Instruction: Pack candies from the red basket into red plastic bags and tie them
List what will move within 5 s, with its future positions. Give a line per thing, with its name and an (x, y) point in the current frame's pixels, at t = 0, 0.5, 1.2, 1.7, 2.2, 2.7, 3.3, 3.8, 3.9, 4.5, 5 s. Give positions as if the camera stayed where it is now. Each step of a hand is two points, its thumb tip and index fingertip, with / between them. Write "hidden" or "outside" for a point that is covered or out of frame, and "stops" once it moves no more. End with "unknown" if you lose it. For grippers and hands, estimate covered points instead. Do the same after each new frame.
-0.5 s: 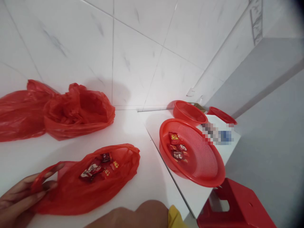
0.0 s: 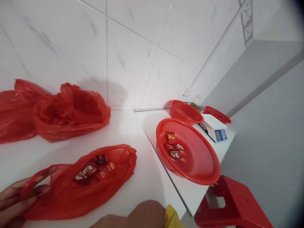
red plastic bag with candies: hidden hidden (92, 178) (93, 175) (96, 181) (83, 158) (91, 160) (65, 173) (68, 174) (92, 169) (93, 167)

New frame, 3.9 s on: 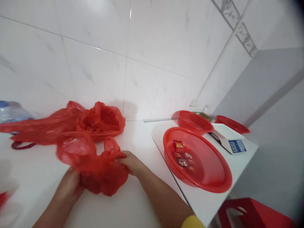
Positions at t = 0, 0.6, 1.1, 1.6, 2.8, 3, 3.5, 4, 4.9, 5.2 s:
red plastic bag with candies: (97, 167) (112, 166) (113, 164) (112, 169) (112, 172) (113, 172) (112, 172) (110, 174) (114, 171) (113, 172)
left hand: (93, 161)/(96, 159) (96, 155)/(100, 152) (98, 160)/(100, 153) (99, 156)/(103, 153) (103, 158)/(94, 146) (105, 159)/(103, 146) (101, 157)/(103, 157) (99, 157)/(99, 160) (106, 160)/(105, 161) (101, 158)/(98, 165)
right hand: (113, 163)/(110, 159) (130, 151)/(122, 150) (128, 141)/(127, 147) (121, 148)/(123, 152) (112, 147)/(114, 154) (110, 148)/(112, 154) (118, 145)/(115, 153) (109, 159)/(111, 149) (121, 146)/(118, 146) (121, 147)/(122, 145)

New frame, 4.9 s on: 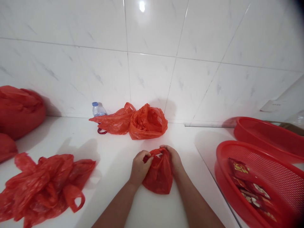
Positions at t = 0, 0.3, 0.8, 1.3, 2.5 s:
red plastic bag with candies: (158, 172) (157, 172) (154, 166) (153, 164) (142, 155)
left hand: (151, 157)/(150, 159) (148, 155)/(146, 161) (139, 152)/(135, 161) (134, 150)/(131, 159) (141, 149)/(131, 140)
right hand: (165, 148)/(162, 147) (164, 149)/(164, 146) (172, 147)/(172, 145) (174, 148)/(174, 145) (162, 149)/(161, 148)

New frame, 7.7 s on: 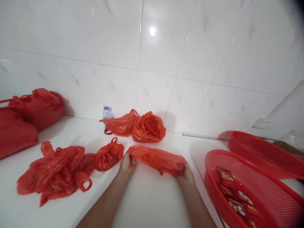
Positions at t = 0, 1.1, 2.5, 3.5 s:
empty red plastic bag: (156, 160) (156, 162) (163, 168) (149, 157)
right hand: (180, 159)/(179, 161) (167, 166)/(166, 160) (162, 172)/(162, 162) (147, 156)/(149, 145)

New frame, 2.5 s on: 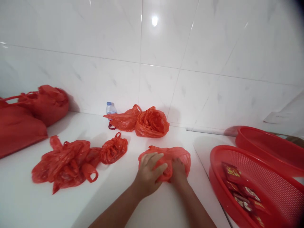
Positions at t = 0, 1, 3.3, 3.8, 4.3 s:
empty red plastic bag: (166, 162) (152, 151) stops
empty red plastic bag: hidden hidden outside outside (298, 214)
left hand: (158, 171)/(164, 165) (113, 149)/(113, 141) (298, 223)/(255, 182) outside/(273, 175) (264, 180)/(276, 188)
right hand: (165, 167)/(165, 156) (150, 150)/(152, 140) unknown

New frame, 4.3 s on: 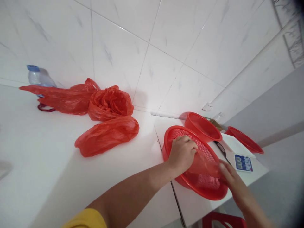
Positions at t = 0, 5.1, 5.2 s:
empty red plastic bag: (204, 165) (240, 191) (227, 180)
left hand: (193, 148)/(198, 152) (192, 166)/(196, 170) (201, 168)/(199, 165)

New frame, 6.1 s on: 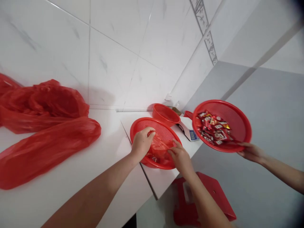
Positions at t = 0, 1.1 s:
left hand: (154, 133)/(156, 132) (153, 148)/(153, 133)
right hand: (170, 150)/(167, 152) (168, 159)/(161, 153)

